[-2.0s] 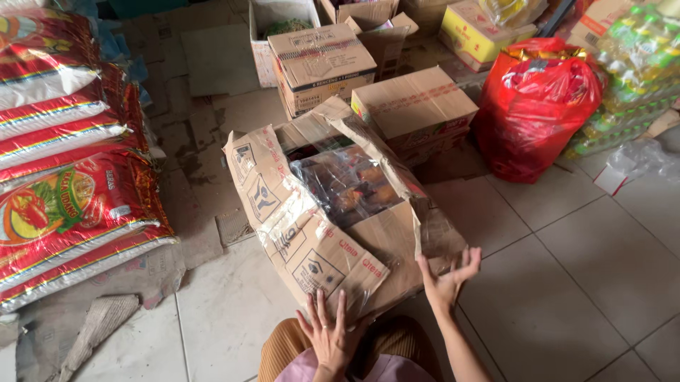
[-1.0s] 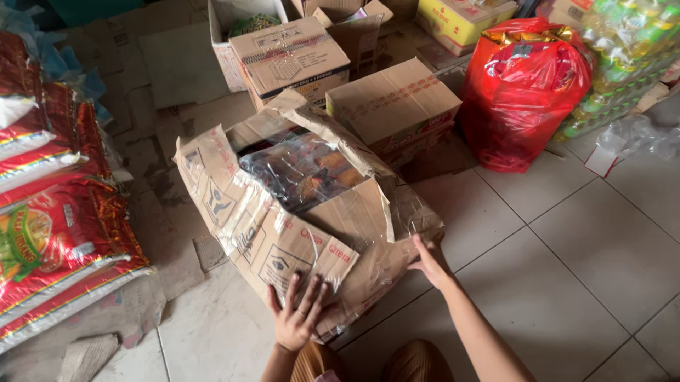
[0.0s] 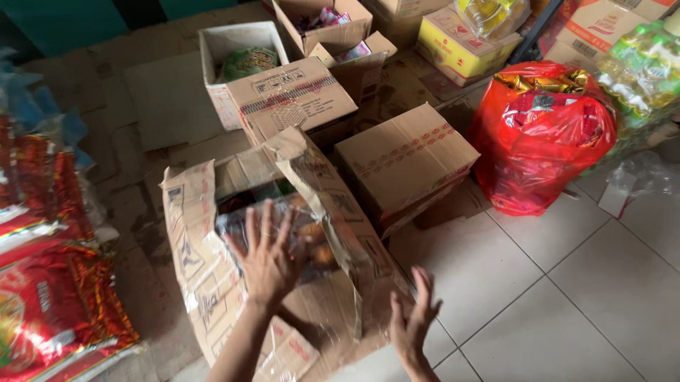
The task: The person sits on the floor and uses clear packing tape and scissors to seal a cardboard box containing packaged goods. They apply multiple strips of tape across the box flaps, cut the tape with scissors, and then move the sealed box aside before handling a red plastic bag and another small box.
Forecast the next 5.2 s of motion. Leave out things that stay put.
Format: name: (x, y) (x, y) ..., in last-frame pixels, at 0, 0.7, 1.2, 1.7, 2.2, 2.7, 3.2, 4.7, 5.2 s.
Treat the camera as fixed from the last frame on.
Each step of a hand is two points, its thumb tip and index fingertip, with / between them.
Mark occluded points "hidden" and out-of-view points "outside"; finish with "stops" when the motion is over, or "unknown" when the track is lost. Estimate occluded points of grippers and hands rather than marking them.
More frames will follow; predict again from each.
red plastic bag of snack packets: (540, 136) (540, 136) (540, 136) (540, 136) (524, 136) (514, 147) (546, 147) (398, 145) (423, 142)
left hand: (308, 238)/(289, 205) (338, 229)/(335, 213) (318, 241)/(312, 226) (437, 194)/(422, 187) (548, 89)/(534, 77) (550, 85)/(543, 80) (588, 64)/(576, 75) (422, 119)/(433, 132) (454, 125)/(458, 136)
right hand: (392, 293)/(410, 269) (342, 245)/(348, 227) (366, 272)/(367, 256) (547, 190)/(558, 187) (576, 104)/(594, 126) (575, 101)/(576, 120) (627, 107)/(622, 116) (373, 39)/(351, 24) (428, 14)/outside

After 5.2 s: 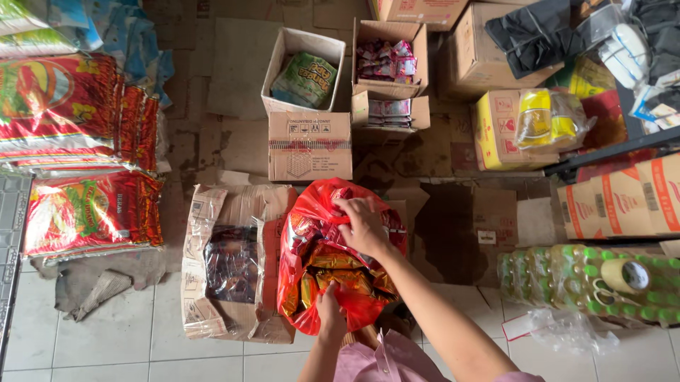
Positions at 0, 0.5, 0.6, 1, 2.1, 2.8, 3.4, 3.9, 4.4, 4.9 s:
red plastic bag of snack packets: (340, 257) (343, 233) (347, 225) (348, 224) (348, 219) (344, 216) (335, 230) stops
left hand: (334, 280)/(334, 286) (320, 246)/(327, 260) (301, 223)/(309, 241) (318, 192)/(308, 206) (342, 219)/(322, 201) (399, 203)/(394, 201) (427, 202)/(423, 199) (428, 137)/(421, 138) (373, 128)/(359, 132) (337, 147)/(328, 161)
right hand: (340, 225)/(335, 205) (361, 182)/(373, 184) (377, 178)/(388, 181) (377, 211)/(390, 210) (397, 210)/(419, 197) (426, 203)/(426, 195) (494, 201)/(490, 195) (454, 136)/(448, 134) (386, 121)/(380, 113) (350, 152)/(330, 153)

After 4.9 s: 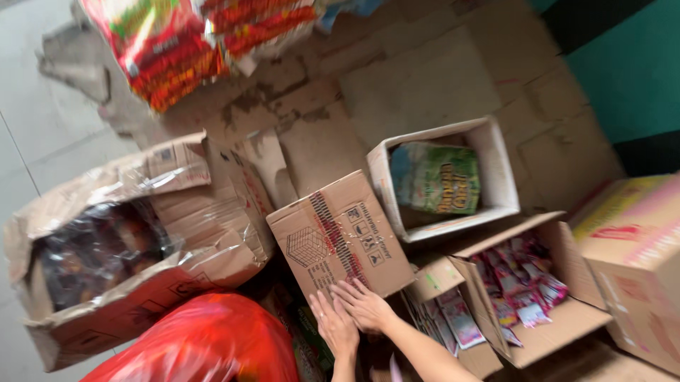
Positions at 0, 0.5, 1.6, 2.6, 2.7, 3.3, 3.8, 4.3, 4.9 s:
small Royale cardboard box: (339, 240) (334, 249) (346, 273) (357, 336) (359, 339) outside outside outside outside
left hand: (336, 292)/(313, 283) (312, 258)/(286, 249) (318, 266)/(302, 247) outside outside outside outside outside outside
right hand: (338, 312)/(324, 283) (353, 207)/(365, 181) (349, 243)/(346, 226) outside outside outside outside outside outside

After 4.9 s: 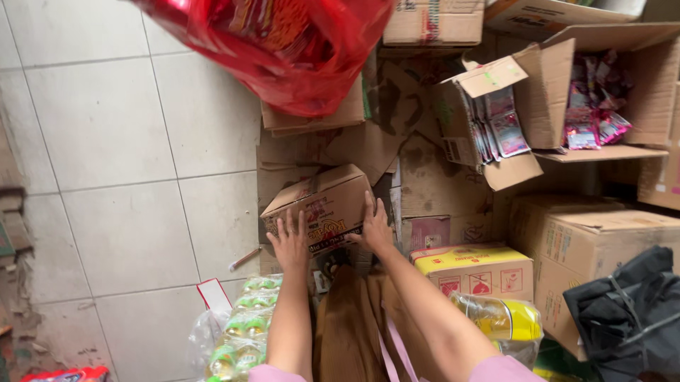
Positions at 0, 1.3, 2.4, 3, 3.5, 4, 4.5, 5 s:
small Royale cardboard box: (319, 212) (330, 207) (314, 172) (320, 172) (313, 171) stops
left hand: (296, 244)/(304, 206) (326, 244)/(317, 208) (329, 205)/(295, 174) (332, 207)/(305, 176) (328, 198)/(313, 171) (321, 186)/(320, 181) (342, 173)/(319, 176) (327, 188)/(313, 178)
right hand: (346, 236)/(365, 184) (361, 232)/(377, 174) (353, 173)/(332, 114) (360, 172)/(345, 119) (351, 168)/(333, 111) (348, 169)/(326, 111) (347, 166)/(328, 109) (353, 169)/(339, 119)

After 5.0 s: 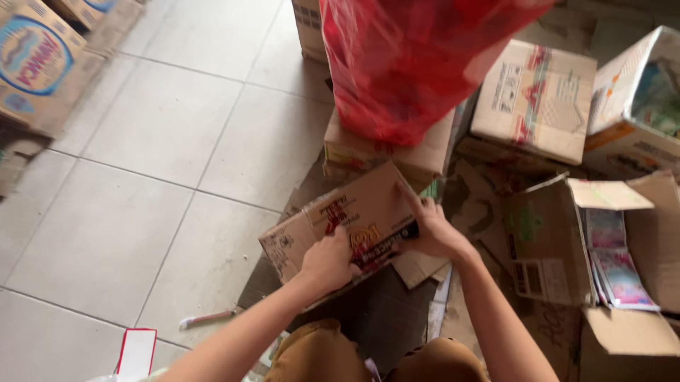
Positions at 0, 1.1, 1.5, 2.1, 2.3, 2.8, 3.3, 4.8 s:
small Royale cardboard box: (342, 231) (340, 230) (339, 228) (338, 223) (339, 219) (358, 242) (413, 290) (333, 264)
left hand: (353, 266)/(339, 246) (374, 273)/(367, 256) (329, 235)/(323, 211) (354, 272)/(353, 266) (356, 278)/(348, 266) (399, 300)/(387, 300) (414, 281)/(411, 263) (277, 215)/(274, 214)
right hand: (397, 251)/(401, 182) (377, 262)/(364, 271) (469, 203)/(456, 190) (360, 248)/(364, 275) (365, 257)/(362, 276) (415, 259)/(410, 277) (422, 313)/(415, 316) (285, 289)/(288, 300)

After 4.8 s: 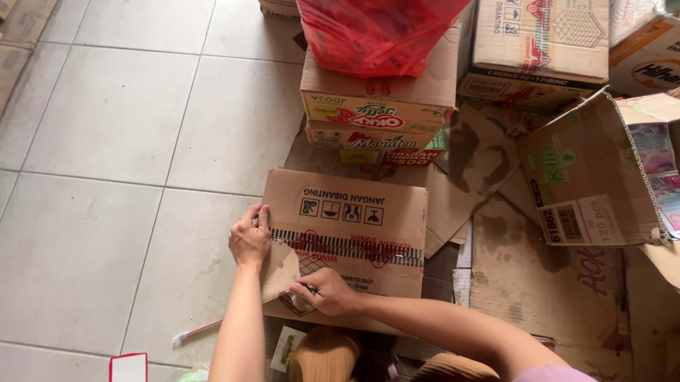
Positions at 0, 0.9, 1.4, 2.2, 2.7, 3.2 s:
small Royale cardboard box: (342, 249) (337, 253) (334, 253) (395, 266) (544, 352) (529, 345)
left hand: (266, 204)/(263, 203) (251, 209)/(253, 219) (268, 206)/(249, 223) (390, 228)/(373, 233) (460, 313)/(451, 313) (438, 293)/(434, 299)
right hand: (290, 288)/(296, 300) (406, 261)/(424, 246) (380, 259)/(415, 230) (494, 251)/(485, 255) (653, 285)/(671, 301) (630, 304)/(663, 321)

